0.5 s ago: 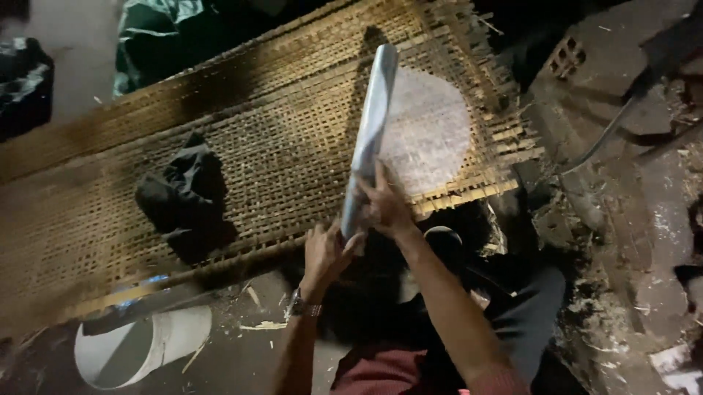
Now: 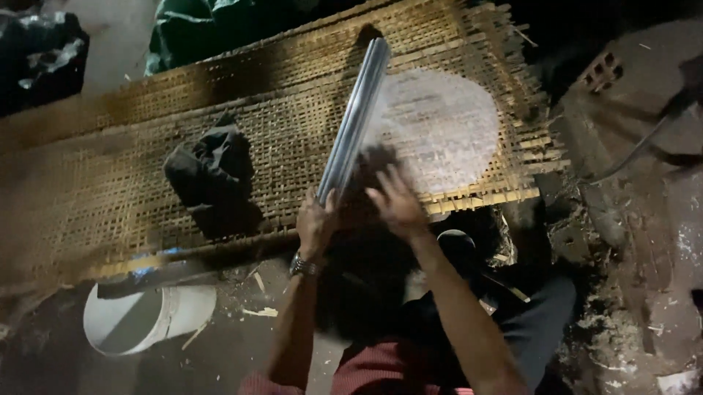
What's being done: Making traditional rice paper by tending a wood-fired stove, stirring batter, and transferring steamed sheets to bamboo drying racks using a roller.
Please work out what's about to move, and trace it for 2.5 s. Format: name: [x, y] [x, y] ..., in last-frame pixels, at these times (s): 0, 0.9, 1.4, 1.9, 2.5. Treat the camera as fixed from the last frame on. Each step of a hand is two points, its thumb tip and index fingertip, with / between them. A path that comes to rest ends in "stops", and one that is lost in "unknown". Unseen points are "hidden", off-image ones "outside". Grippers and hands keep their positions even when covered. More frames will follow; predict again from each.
long grey roller: [351, 123] [265, 132] [276, 136] [310, 134] hidden
left hand: [334, 192]/[314, 191] [275, 188]/[261, 194] [288, 184]/[258, 177] [447, 146]/[413, 135] [598, 124]/[602, 86]
right hand: [370, 192]/[378, 170] [444, 228]/[474, 208] [504, 276]/[536, 255] [604, 273]/[631, 258] [676, 206]/outside

